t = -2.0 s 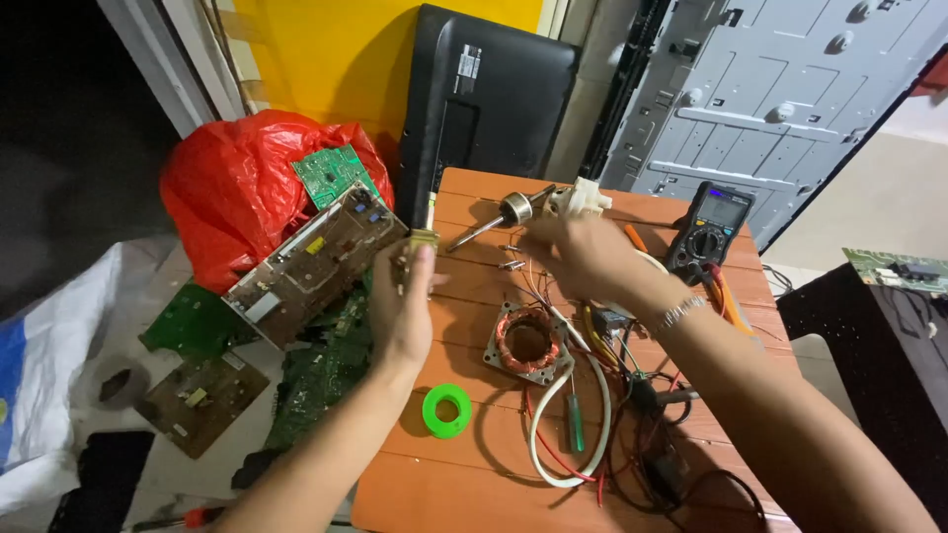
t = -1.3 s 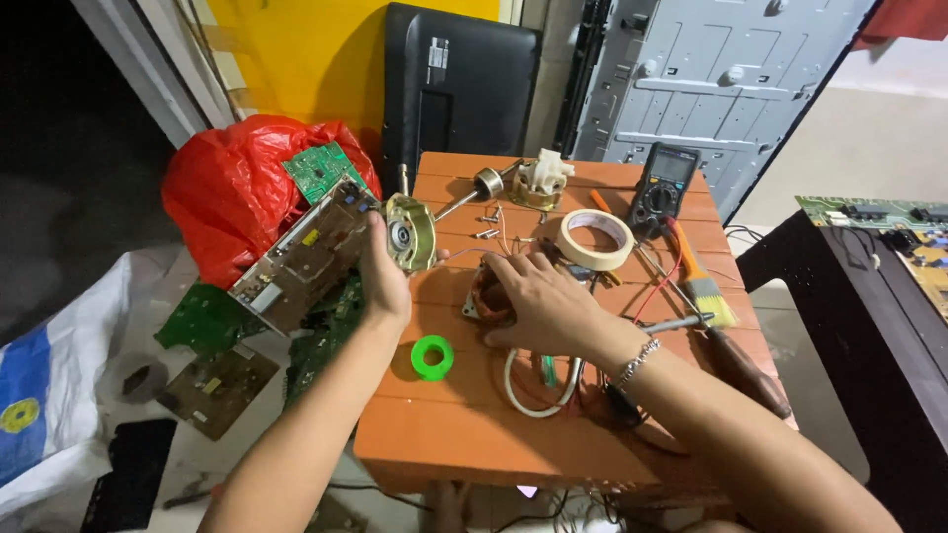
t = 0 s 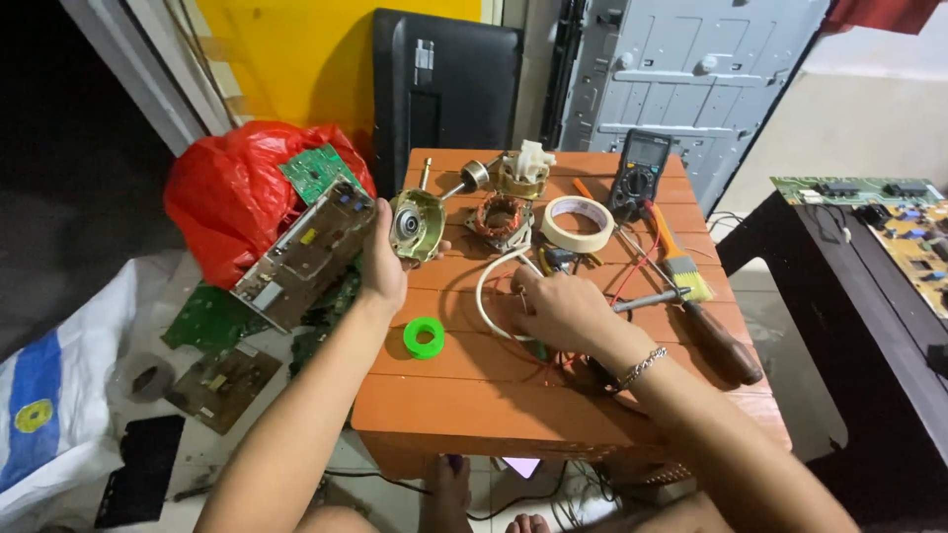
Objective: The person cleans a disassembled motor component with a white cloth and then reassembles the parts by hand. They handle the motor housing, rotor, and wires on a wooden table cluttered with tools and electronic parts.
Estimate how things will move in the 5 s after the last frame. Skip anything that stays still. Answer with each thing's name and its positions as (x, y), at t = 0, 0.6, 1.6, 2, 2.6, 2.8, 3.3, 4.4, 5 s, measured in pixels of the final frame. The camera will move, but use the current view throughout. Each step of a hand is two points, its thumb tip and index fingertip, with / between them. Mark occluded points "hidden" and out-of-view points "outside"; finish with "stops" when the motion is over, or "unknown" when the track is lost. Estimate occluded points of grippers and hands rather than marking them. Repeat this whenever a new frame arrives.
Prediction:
brass-colored motor end housing: (416, 225) (440, 171) (476, 224) (477, 222) (500, 218) (496, 219) (501, 215) stops
green-handled screwdriver: (536, 338) (584, 224) (513, 235) (516, 238) (527, 233) stops
left hand: (381, 196)/(418, 202) (433, 142)/(445, 153) (467, 182)/(474, 200) (473, 185)/(474, 197) (491, 191)/(485, 200) (480, 185)/(479, 199) (505, 193)/(493, 201) stops
right hand: (509, 323)/(529, 294) (575, 259)/(570, 247) (521, 248)/(513, 235) (525, 253)/(518, 243) (532, 247)/(531, 232) (532, 247)/(529, 237) (532, 245)/(530, 234) (533, 243)/(524, 227) (528, 246)/(523, 229)

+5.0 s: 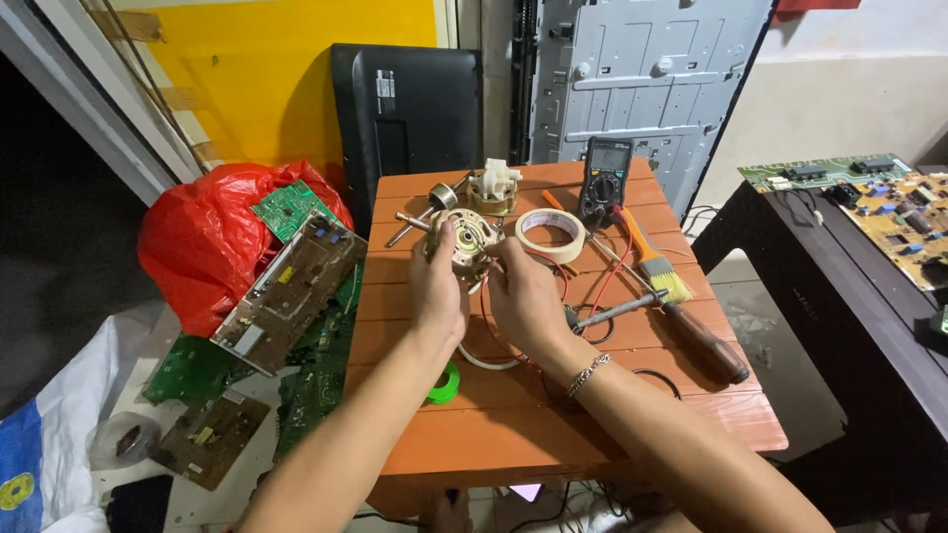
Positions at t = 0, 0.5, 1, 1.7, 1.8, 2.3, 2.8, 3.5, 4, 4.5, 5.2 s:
brass-colored motor end housing: (467, 240) (464, 237) (466, 236) (465, 236) (465, 237) (465, 238) (469, 236) (473, 241) (454, 226) (509, 214) (452, 229)
green-handled screwdriver: (490, 258) (490, 251) (490, 252) (489, 253) (489, 254) (490, 252) (494, 257) (502, 229) (507, 214) (554, 168) (488, 206)
left hand: (459, 213)/(457, 224) (456, 215)/(452, 219) (455, 223)/(446, 230) (455, 210)/(439, 221) (457, 207)/(443, 218) (453, 217)/(445, 222) (458, 219)/(452, 226) (466, 236)/(460, 243) (424, 206)/(438, 201) (458, 247)/(493, 214) (430, 203)/(441, 215)
right hand: (497, 268)/(490, 251) (499, 264)/(490, 247) (498, 268)/(491, 248) (493, 267)/(487, 246) (491, 267)/(485, 246) (495, 266)/(487, 247) (497, 263)/(489, 246) (527, 228)/(511, 229) (484, 226)/(497, 213) (533, 207)/(532, 188) (501, 239)/(488, 204)

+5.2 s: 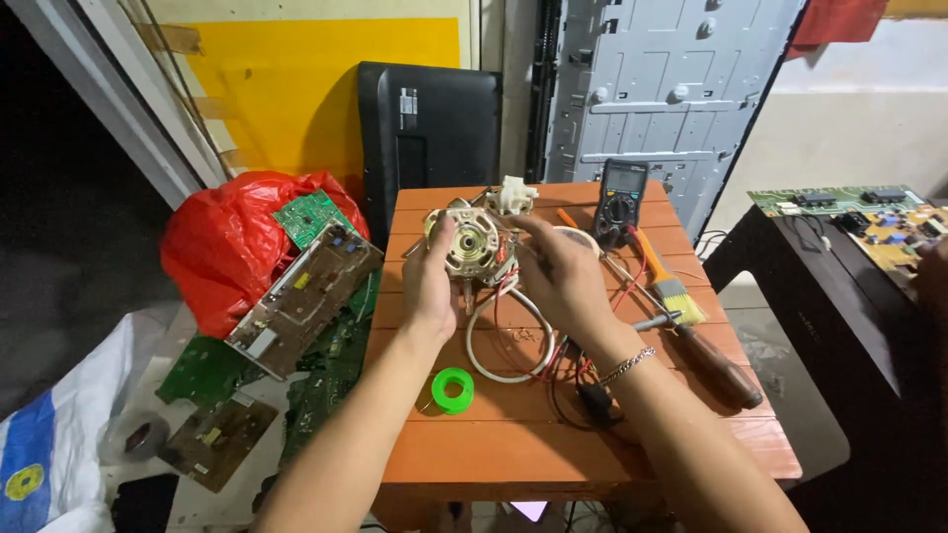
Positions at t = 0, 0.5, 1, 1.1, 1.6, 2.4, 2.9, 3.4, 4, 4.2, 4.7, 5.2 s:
brass-colored motor end housing: (470, 241) (464, 244) (467, 248) (468, 249) (482, 253) (475, 230) (483, 256) (452, 250) (460, 250) (463, 252) stops
green-handled screwdriver: (507, 221) (489, 251) (505, 257) (508, 259) (525, 266) (510, 237) (524, 233) (489, 232) (480, 260) hidden hidden hidden
left hand: (450, 216)/(459, 227) (458, 224)/(456, 243) (466, 225)/(469, 242) (468, 229)/(471, 247) (498, 250)/(483, 276) (456, 217)/(471, 217) (472, 242)/(472, 259) (442, 217)/(449, 238) (455, 227)/(456, 245) (459, 229)/(462, 246) (453, 225)/(464, 247) (464, 225)/(470, 250)
right hand: (517, 253)/(507, 218) (509, 272)/(491, 256) (499, 278)/(486, 264) (498, 279)/(487, 266) (549, 267)/(529, 262) (494, 265)/(512, 252) (516, 254)/(515, 237) (507, 266)/(489, 240) (498, 280)/(479, 261) (495, 284)/(482, 264) (498, 275)/(484, 254) (501, 285)/(482, 261)

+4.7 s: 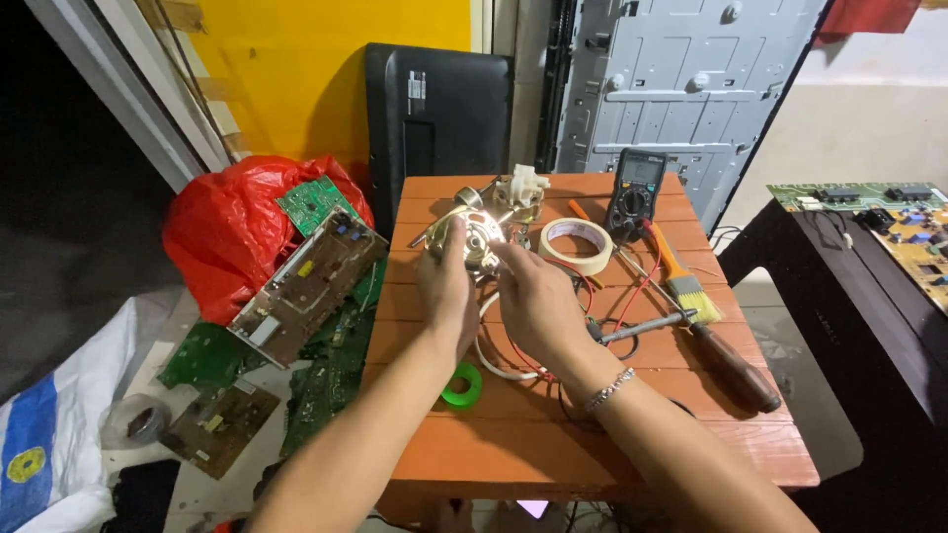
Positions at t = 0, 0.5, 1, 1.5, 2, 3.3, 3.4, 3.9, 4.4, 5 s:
brass-colored motor end housing: (472, 241) (477, 241) (477, 244) (495, 244) (467, 236) (522, 214) (509, 230) (508, 265) (543, 309) (523, 333)
green-handled screwdriver: hidden hidden hidden (539, 245) (512, 241) hidden hidden hidden hidden hidden
small round metal bearing retainer: hidden hidden hidden hidden hidden (446, 241) (430, 231) (436, 309) (440, 320) (440, 320)
left hand: (460, 216)/(471, 239) (472, 216)/(477, 242) (479, 217)/(481, 237) (487, 225)/(481, 253) (440, 200)/(459, 201) (432, 234)/(439, 232) (428, 229)/(437, 220) (437, 312)/(445, 302) (406, 334)/(401, 307) (406, 268)/(421, 291)
right hand: (507, 269)/(493, 247) (509, 279)/(490, 254) (514, 288)/(495, 257) (555, 253)/(532, 248) (485, 268)/(508, 218) (512, 247)/(555, 202) (499, 261)/(533, 216) (495, 286)/(537, 264) (518, 325)/(573, 296) (517, 325)/(552, 295)

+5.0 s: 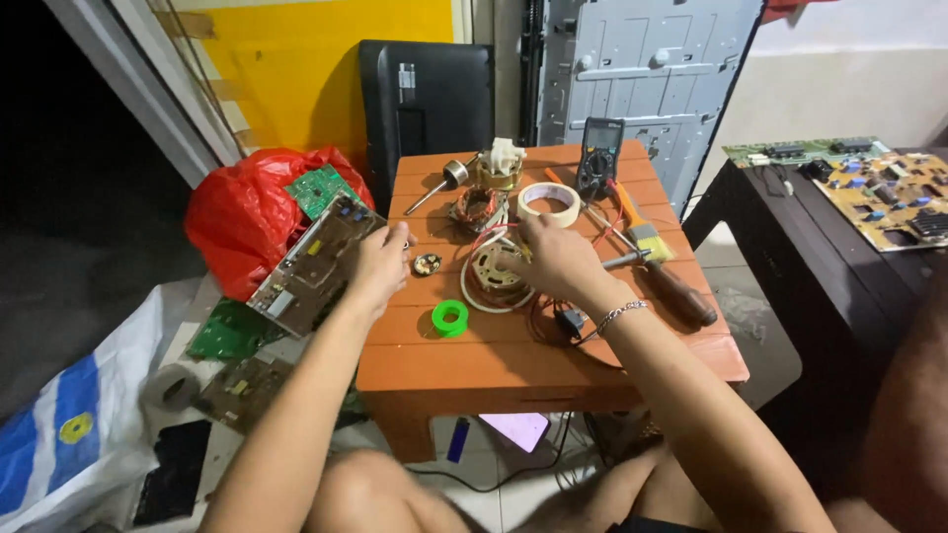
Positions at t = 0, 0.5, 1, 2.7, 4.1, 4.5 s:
green-handled screwdriver: hidden (537, 193) (527, 204) (546, 244) stops
left hand: (401, 223)/(415, 244) (454, 167)/(464, 167) (468, 186)/(474, 183) (440, 188)/(448, 194) (479, 189)/(487, 206) (480, 195)/(480, 214)
right hand: (496, 264)/(526, 240) (540, 204)/(538, 192) (519, 207)/(519, 191) (510, 506)/(521, 508) (495, 183)/(502, 175) (547, 184)/(547, 209)

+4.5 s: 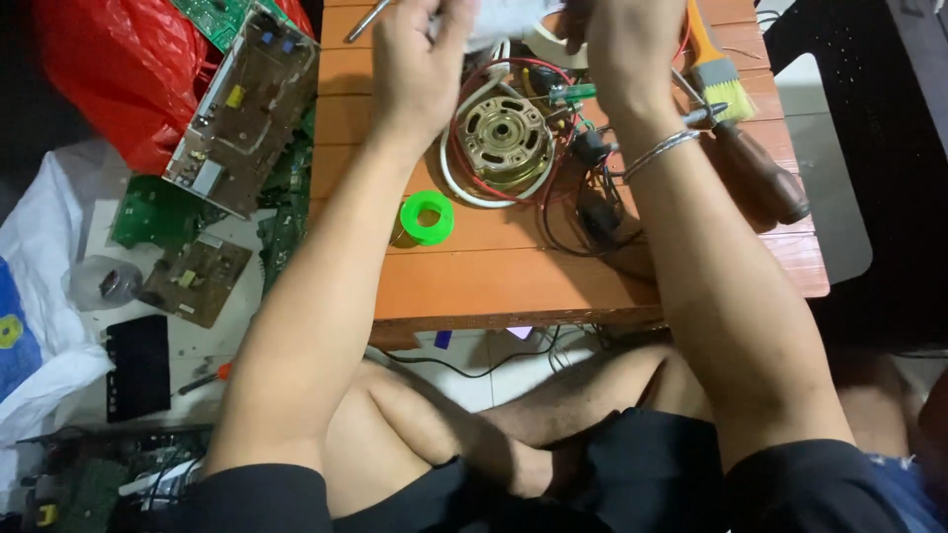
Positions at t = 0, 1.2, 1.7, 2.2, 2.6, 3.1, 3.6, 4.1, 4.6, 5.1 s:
white cloth: (501, 19) outside (580, 15) (518, 7) (478, 17) (505, 22) (504, 31) (503, 39) (507, 19) (501, 27)
left hand: outside/(468, 34) outside/(409, 15) outside outside/(481, 18) outside/(457, 21) (499, 11)/(482, 47) outside/(486, 17) outside/(475, 50) outside/(492, 32) outside/(486, 32)
right hand: outside/(578, 23) outside outside outside (490, 35)/outside (534, 0)/(543, 46) (520, 68)/(500, 20) (486, 44)/outside outside/(515, 50) outside/(516, 47)

